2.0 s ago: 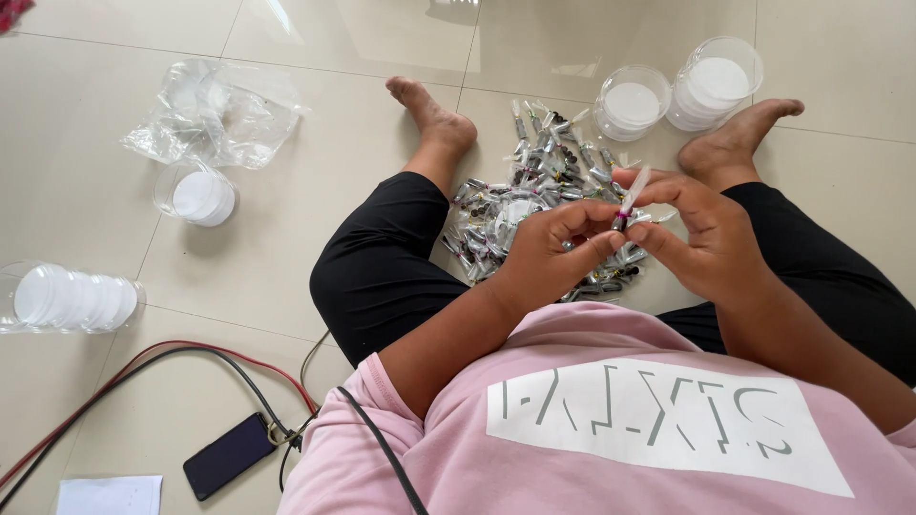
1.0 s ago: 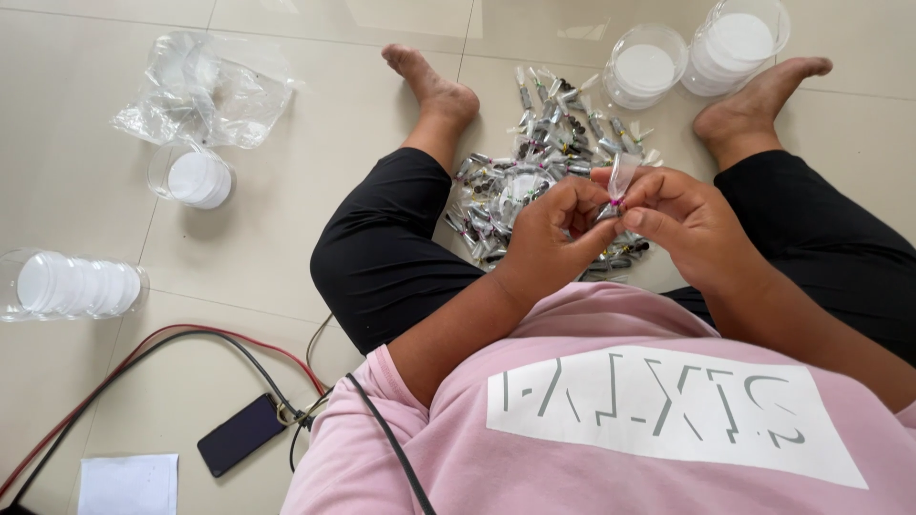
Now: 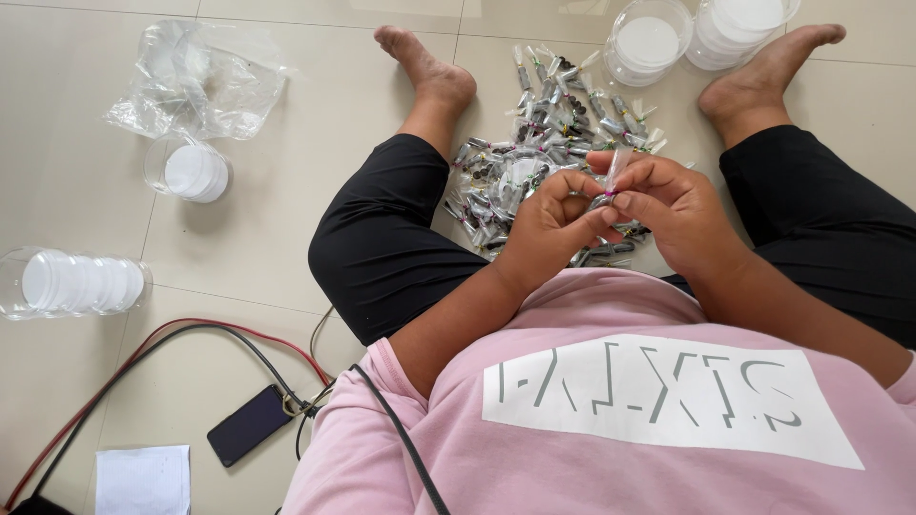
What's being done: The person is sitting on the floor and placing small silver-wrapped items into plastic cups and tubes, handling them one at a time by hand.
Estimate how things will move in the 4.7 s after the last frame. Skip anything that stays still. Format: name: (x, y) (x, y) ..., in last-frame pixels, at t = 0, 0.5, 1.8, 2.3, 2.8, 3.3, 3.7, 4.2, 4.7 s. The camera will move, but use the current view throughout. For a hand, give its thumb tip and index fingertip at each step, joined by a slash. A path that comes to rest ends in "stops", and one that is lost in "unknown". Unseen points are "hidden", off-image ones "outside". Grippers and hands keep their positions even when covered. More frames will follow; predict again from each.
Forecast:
small cellophane-wrapped packet with pink twist tie: (610, 192) (600, 200) (588, 201) stops
left hand: (611, 213)/(600, 193) (601, 208)/(598, 198) (586, 202)/(583, 198) (589, 208)/(585, 199) (580, 201)/(582, 188) (579, 203)/(577, 194) stops
right hand: (615, 196)/(620, 190) (609, 197)/(610, 195) (600, 194)/(594, 190) (596, 196)/(596, 199) (599, 198)/(598, 193) (589, 190)/(587, 184) (591, 192)/(592, 191) (599, 200)/(601, 202) (598, 196)/(595, 198)

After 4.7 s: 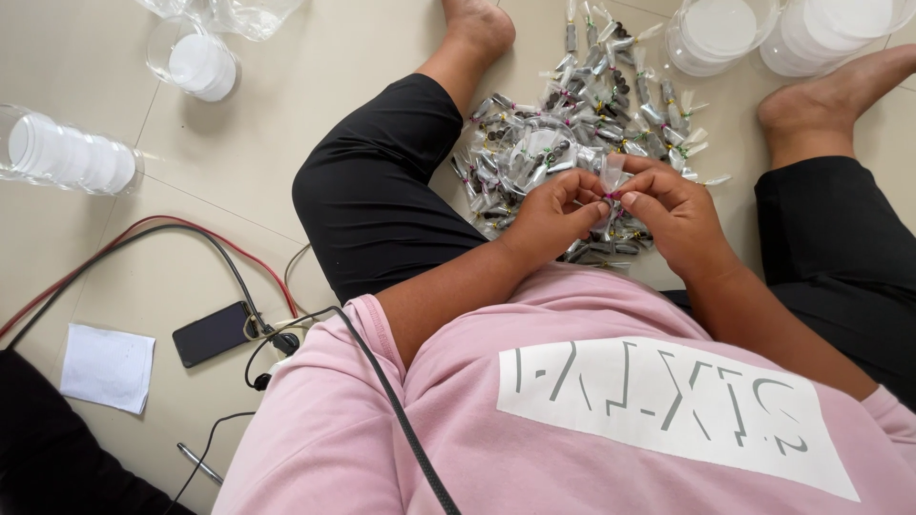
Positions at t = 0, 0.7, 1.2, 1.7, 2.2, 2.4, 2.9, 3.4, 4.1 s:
right hand: (624, 200)/(620, 201) (614, 203)/(620, 193) (612, 212)/(621, 200) (624, 197)/(627, 204) (624, 197)/(626, 199) (625, 194)/(625, 193) (610, 200)/(615, 194) (615, 184)/(624, 188) (616, 183)/(619, 176)

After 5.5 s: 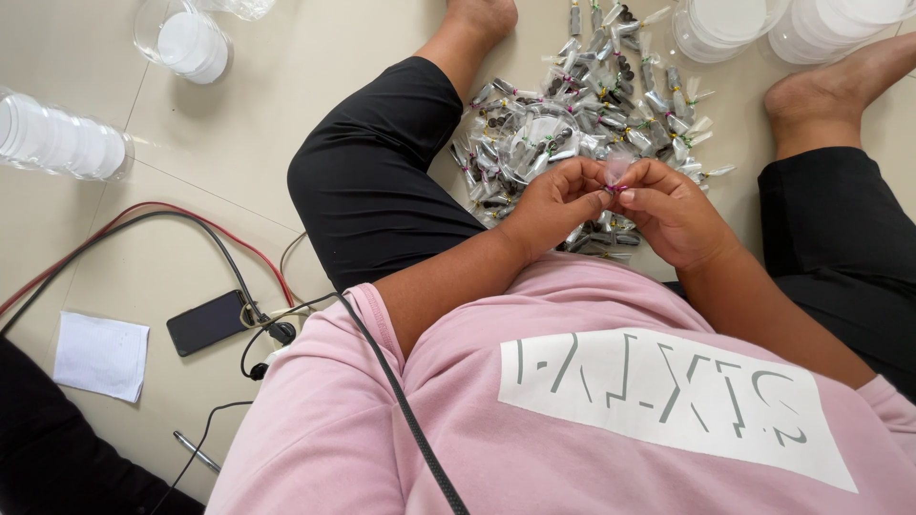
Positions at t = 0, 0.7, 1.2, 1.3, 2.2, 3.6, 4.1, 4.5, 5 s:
small cellophane-wrapped packet with pink twist tie: (611, 187) (612, 193) (611, 196) (611, 195) (602, 185) (593, 174) (606, 186) stops
left hand: (605, 194)/(608, 179) (605, 197)/(608, 182) (603, 201)/(605, 187) (603, 200)/(606, 187) (599, 188)/(598, 179) (593, 177)/(588, 169) (600, 196)/(599, 180) stops
right hand: (623, 198)/(623, 184) (628, 182)/(625, 190) (620, 197)/(620, 192) (618, 199)/(621, 190) (616, 183)/(608, 183) (620, 181)/(600, 170) (622, 177)/(610, 178) (619, 190)/(624, 185) (613, 194)/(625, 180)

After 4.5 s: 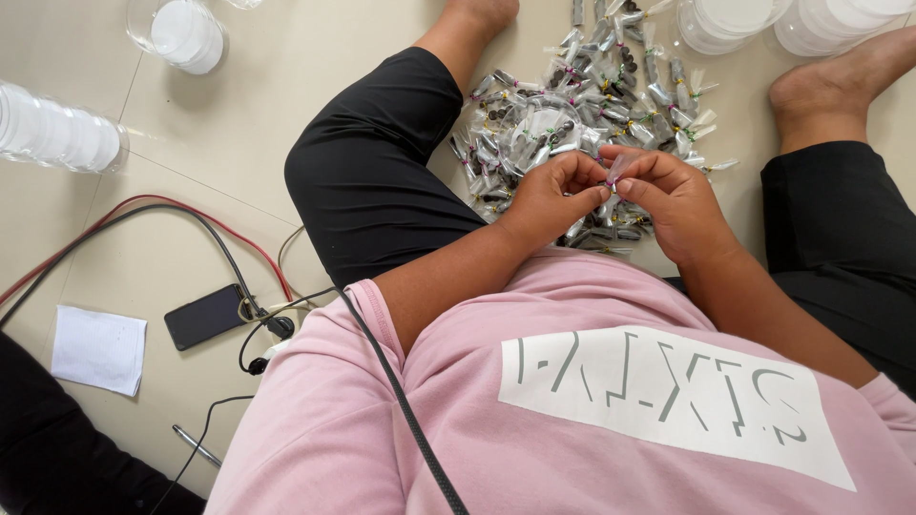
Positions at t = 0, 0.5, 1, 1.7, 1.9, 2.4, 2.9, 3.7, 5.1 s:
left hand: (605, 194)/(604, 178) (607, 192)/(607, 178) (605, 191)/(604, 179) (604, 185)/(601, 174) (605, 188)/(604, 176) (609, 198)/(606, 180) (607, 189)/(611, 177) (594, 180)/(610, 170) (591, 176)/(606, 165)

